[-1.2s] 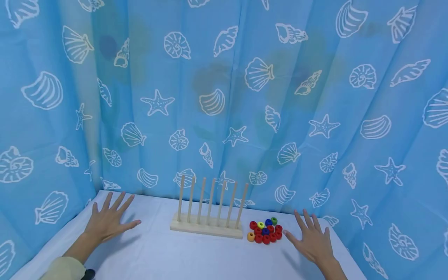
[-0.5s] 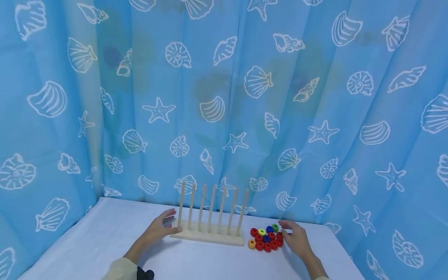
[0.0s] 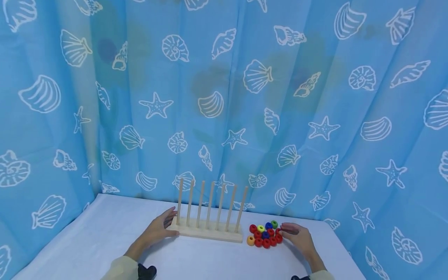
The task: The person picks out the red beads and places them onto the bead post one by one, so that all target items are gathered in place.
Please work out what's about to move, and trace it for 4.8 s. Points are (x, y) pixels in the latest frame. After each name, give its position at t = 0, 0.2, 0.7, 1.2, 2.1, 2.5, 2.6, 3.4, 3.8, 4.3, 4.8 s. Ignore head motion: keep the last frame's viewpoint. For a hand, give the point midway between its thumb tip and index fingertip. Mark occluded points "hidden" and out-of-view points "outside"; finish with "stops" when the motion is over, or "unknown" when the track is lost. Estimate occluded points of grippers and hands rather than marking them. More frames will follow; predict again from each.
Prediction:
red bead: (279, 232) (279, 232) (279, 231) (280, 229) (273, 201) (258, 186) (254, 185) (244, 195) (241, 209) (237, 223) (237, 228)
right hand: (281, 223) (280, 222) (280, 223) (281, 224) (272, 198) (258, 185) (255, 183) (245, 193) (242, 205) (239, 219) (238, 224)

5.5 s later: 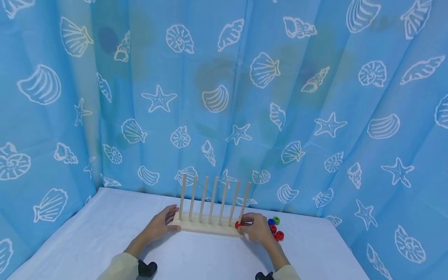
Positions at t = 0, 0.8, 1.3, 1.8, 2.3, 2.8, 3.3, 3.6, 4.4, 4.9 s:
red bead: (280, 235) (280, 235) (280, 234) (280, 233) (280, 231) (278, 213) (264, 186) (254, 180) (251, 180) (246, 199)
right hand: (243, 220) (283, 226) (283, 231) (282, 230) (281, 229) (277, 209) (265, 184) (256, 178) (252, 179) (247, 196)

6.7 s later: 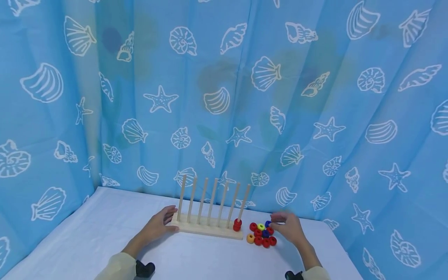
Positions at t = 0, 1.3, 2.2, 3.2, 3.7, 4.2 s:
red bead: (270, 231) (270, 228) (265, 198) (249, 182) (249, 181) (246, 192)
right hand: (271, 218) (272, 223) (265, 195) (251, 180) (250, 179) (248, 189)

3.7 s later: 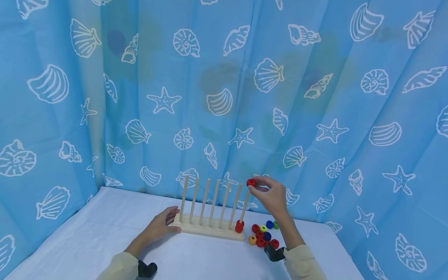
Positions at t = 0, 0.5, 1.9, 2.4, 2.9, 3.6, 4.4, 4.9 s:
red bead: (251, 183) (249, 193) (241, 220) stops
red bead: (275, 243) (275, 243) (275, 243) (275, 243) (275, 243) (275, 242) (275, 238) (271, 225)
right hand: (252, 181) (251, 191) (244, 215) (250, 214) (271, 225) (274, 237) (275, 234) (272, 221)

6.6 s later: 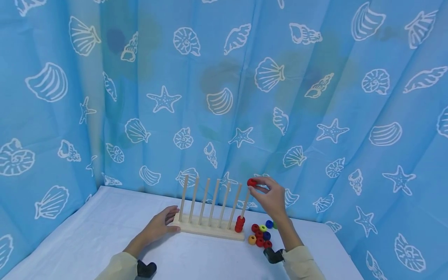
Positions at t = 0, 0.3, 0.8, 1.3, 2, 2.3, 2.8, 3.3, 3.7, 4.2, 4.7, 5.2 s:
red bead: (252, 183) (251, 182) (253, 181) (250, 188) (244, 207) (243, 211) (242, 213) stops
right hand: (252, 181) (252, 181) (254, 180) (251, 187) (246, 204) (245, 208) (244, 210) (244, 212) (247, 210) (255, 214) (254, 222) (252, 224)

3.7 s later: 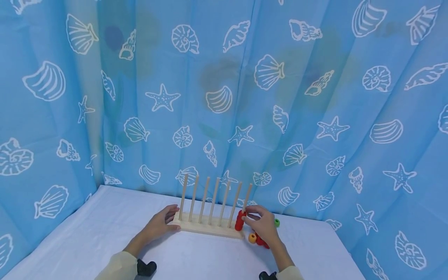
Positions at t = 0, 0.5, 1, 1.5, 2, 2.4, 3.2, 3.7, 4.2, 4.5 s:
red bead: (255, 226) (255, 226) (255, 226) (255, 224) (255, 218) (256, 210) (258, 188) (254, 181) stops
right hand: (247, 209) (256, 213) (254, 220) (253, 222) (254, 214) (256, 207) (258, 187) (255, 180) stops

